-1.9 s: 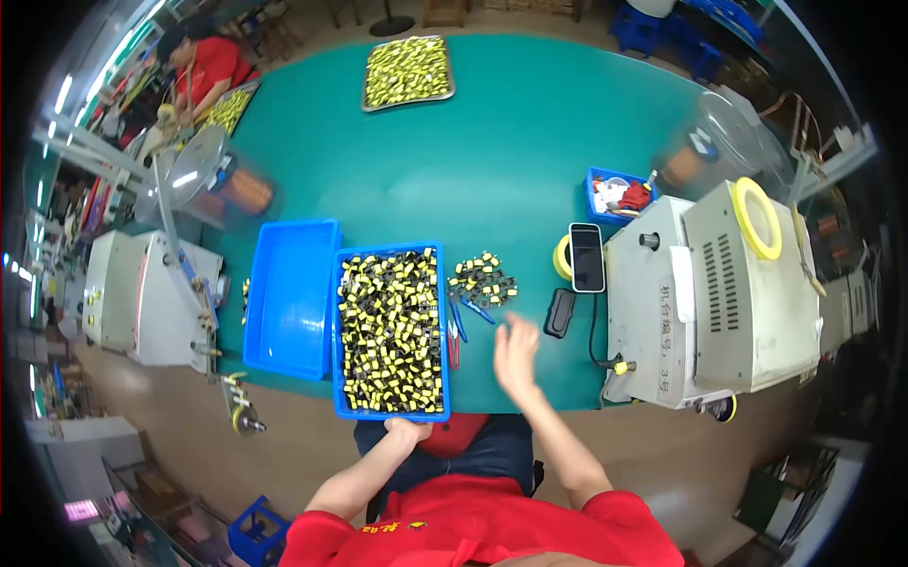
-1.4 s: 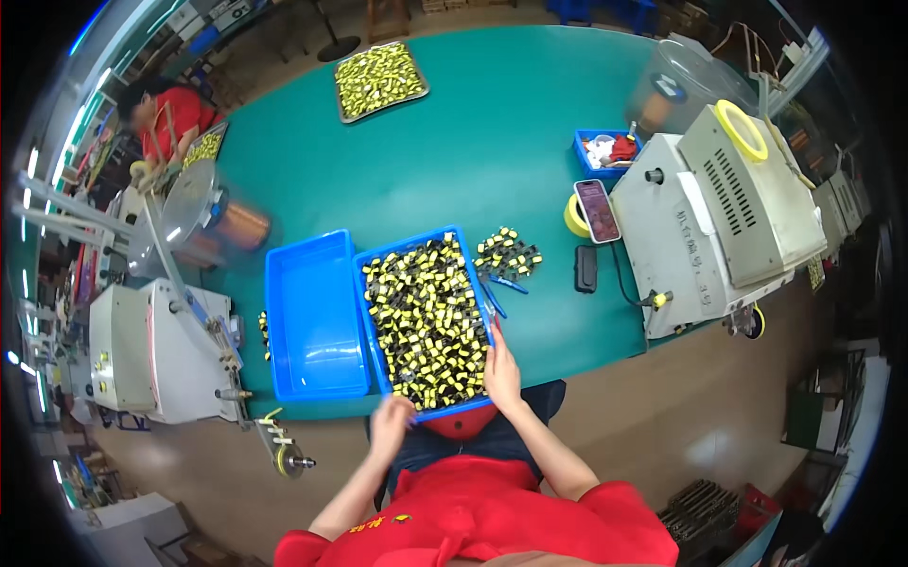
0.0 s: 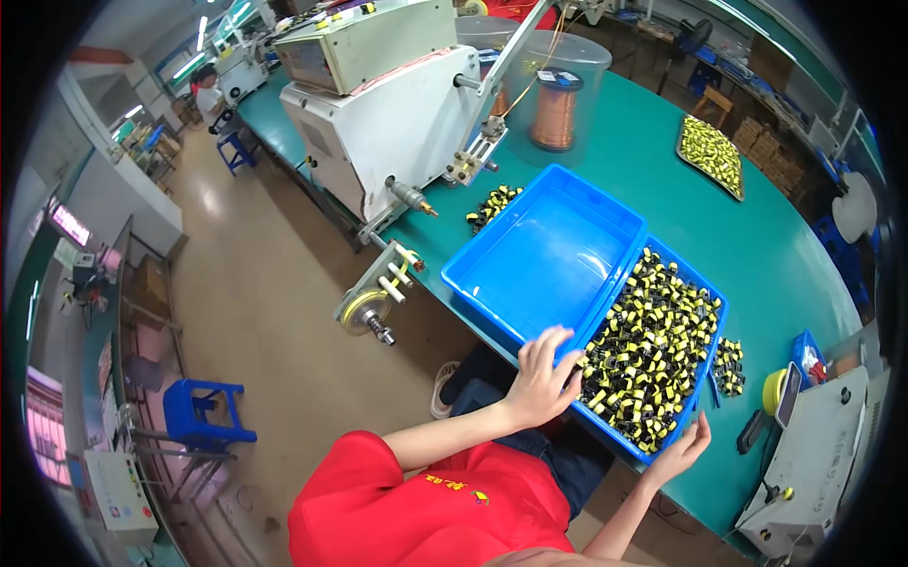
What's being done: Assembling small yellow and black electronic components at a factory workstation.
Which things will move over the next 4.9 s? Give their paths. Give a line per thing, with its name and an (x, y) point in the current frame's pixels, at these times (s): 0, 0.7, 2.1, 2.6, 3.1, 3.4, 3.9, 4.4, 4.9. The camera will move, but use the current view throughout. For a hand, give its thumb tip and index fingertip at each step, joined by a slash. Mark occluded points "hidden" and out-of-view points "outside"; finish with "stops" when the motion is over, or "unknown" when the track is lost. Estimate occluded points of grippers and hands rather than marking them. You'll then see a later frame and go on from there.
left hand: (576, 370)/(577, 352) (493, 501)/(485, 496) (514, 447)/(510, 443) (505, 421)/(501, 422) (506, 421)/(501, 425) (578, 350)/(582, 321) (538, 408)/(548, 375) (535, 399)/(541, 380) (538, 397)/(547, 383)
right hand: (698, 428)/(701, 416) (592, 486)/(588, 483) (573, 516)/(571, 518) (546, 512)/(542, 518) (632, 492)/(635, 504) (695, 398)/(702, 392) (691, 386)/(679, 392) (692, 381)/(671, 401) (697, 384)/(678, 401)

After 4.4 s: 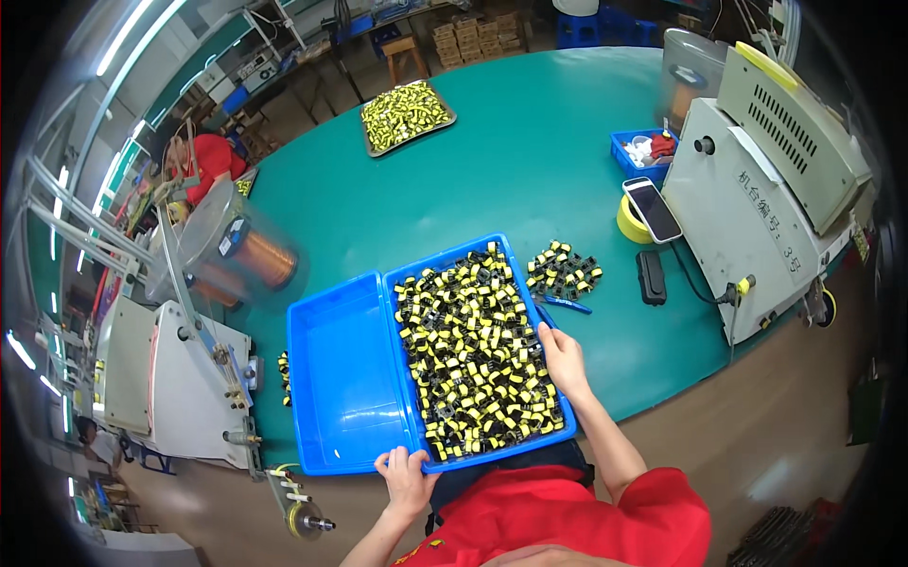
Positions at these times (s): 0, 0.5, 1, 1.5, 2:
blue tray full of yellow and black components: (475, 354) (478, 350) (476, 353) (384, 392) (384, 392)
mostly empty blue plastic tray: (350, 378) (352, 378) (350, 388) (260, 432) (260, 432)
left hand: (443, 468)/(427, 458) (443, 465)/(432, 456) (454, 466)/(433, 454) (232, 494)/(223, 493) (194, 529)/(170, 514)
right hand: (543, 323)/(547, 350) (551, 318)/(552, 345) (558, 320)/(565, 336) (717, 369)/(708, 374) (790, 428)/(792, 435)

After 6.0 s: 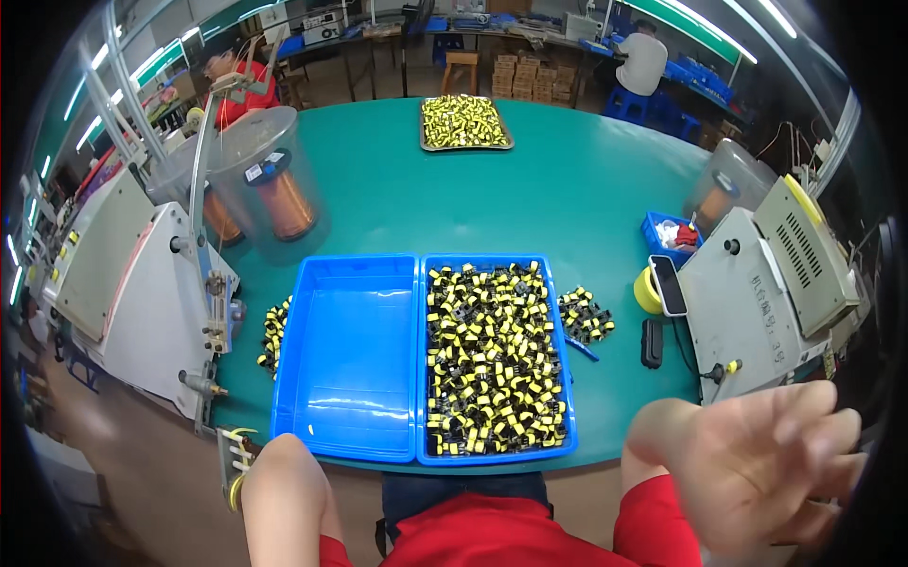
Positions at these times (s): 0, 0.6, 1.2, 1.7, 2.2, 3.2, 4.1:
right hand: (801, 509)/(811, 491) (479, 369)/(473, 339) (477, 370)/(475, 341) (481, 359)/(482, 341) stops

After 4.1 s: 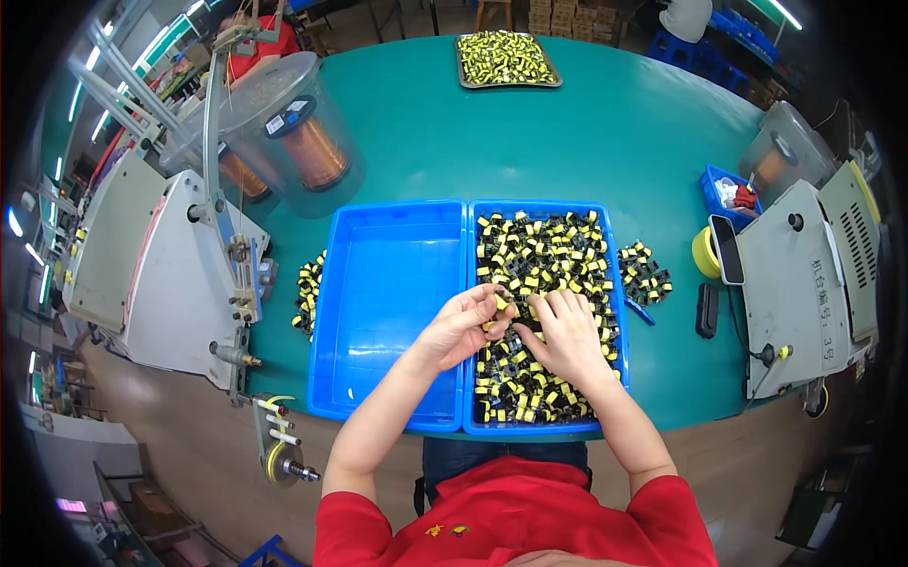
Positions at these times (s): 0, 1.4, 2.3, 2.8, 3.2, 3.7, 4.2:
small handful of yellow and black components: (498, 306) (494, 306) (483, 308) (501, 325) (503, 321) (493, 312) (496, 317)
left hand: (486, 292)/(509, 288) (502, 301)/(501, 298) (513, 316)/(505, 306) (525, 335)/(510, 311) (528, 339)/(509, 307) (489, 286)/(508, 292) (512, 317)/(514, 306)
right hand: (532, 323)/(535, 299) (527, 321)/(534, 299) (561, 282)/(550, 276) (529, 317)/(514, 317) (529, 315)/(518, 315) (556, 304)/(531, 291) (533, 325)/(536, 295)

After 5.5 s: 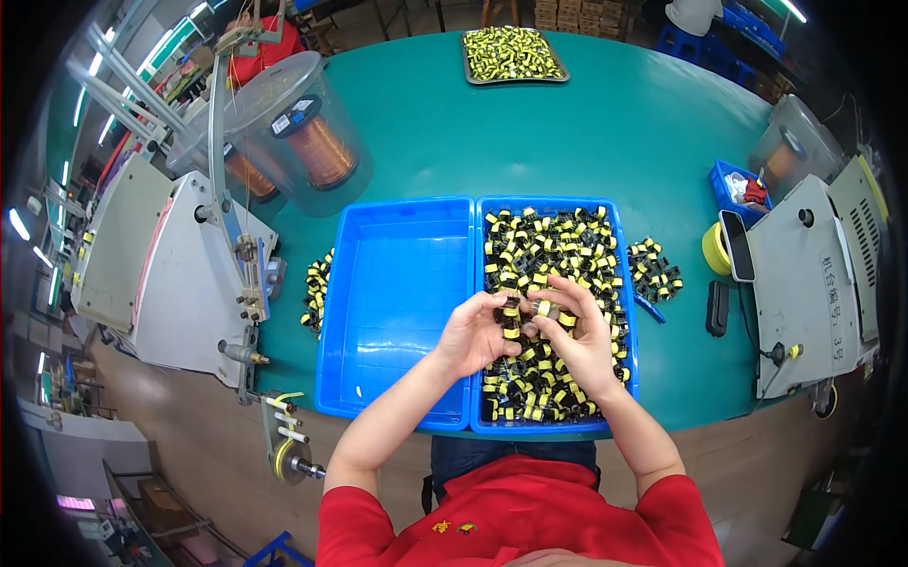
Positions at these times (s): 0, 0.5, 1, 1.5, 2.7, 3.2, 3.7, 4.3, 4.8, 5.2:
small handful of yellow and black components: (509, 319) (507, 315) (502, 313) (464, 280) (431, 293) stops
yellow and black component: hidden hidden hidden hidden (529, 314) (510, 298) (511, 322) (506, 316) (506, 327) (488, 300)
left hand: (503, 294)/(524, 296) (524, 317)/(529, 305) (511, 300)/(526, 294) (474, 275)/(473, 260) (526, 325)/(522, 296) (499, 300)/(518, 280) (517, 311)/(532, 297) (522, 311)/(527, 298) (510, 305)/(534, 296) (502, 297)/(505, 275)
right hand: (541, 318)/(547, 278) (528, 332)/(537, 296) (534, 325)/(541, 298) (542, 331)/(540, 299) (544, 308)/(530, 304) (554, 308)/(563, 284) (530, 330)/(529, 302) (535, 325)/(533, 297) (535, 324)/(538, 299) (539, 317)/(544, 293)

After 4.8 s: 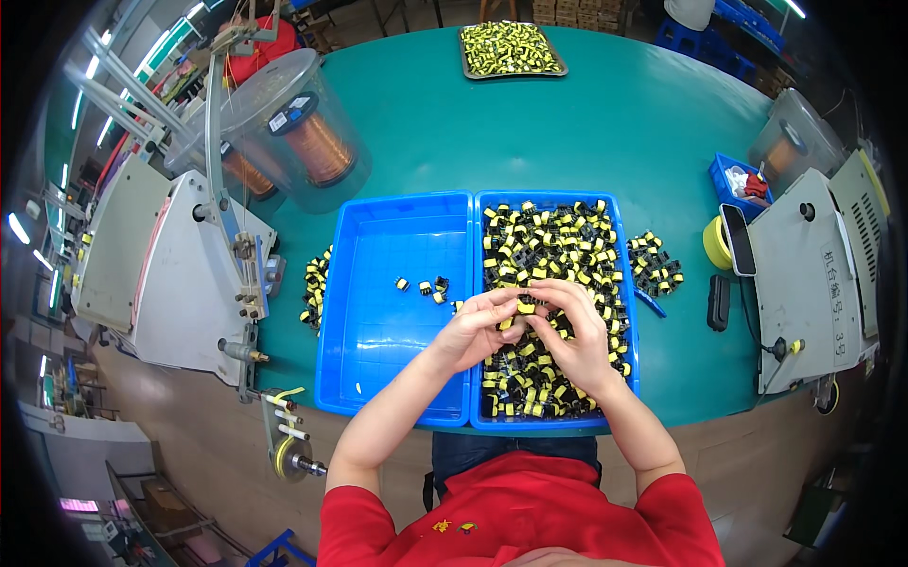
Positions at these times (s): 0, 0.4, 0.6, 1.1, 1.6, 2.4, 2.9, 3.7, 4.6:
yellow and black component: (505, 322) (487, 295) (445, 272) (420, 315) stops
black component with loose yellow tape: hidden hidden hidden (520, 297) (527, 307) (528, 311) (525, 311) (524, 310) (534, 319)
left hand: (509, 300)/(534, 290) (501, 292)/(504, 269) (451, 273)/(447, 252) (516, 309)/(515, 280) (529, 315)/(527, 295) (516, 317)/(524, 290) (513, 316)/(525, 293) (521, 318)/(519, 291) (520, 318)/(533, 300)
right hand: (535, 319)/(537, 293) (539, 312)/(543, 288) (547, 304)/(546, 290) (538, 312)/(535, 297) (544, 314)/(546, 306) (547, 305)/(552, 313) (562, 303)/(564, 311) (539, 316)/(576, 308) (546, 308)/(572, 310)

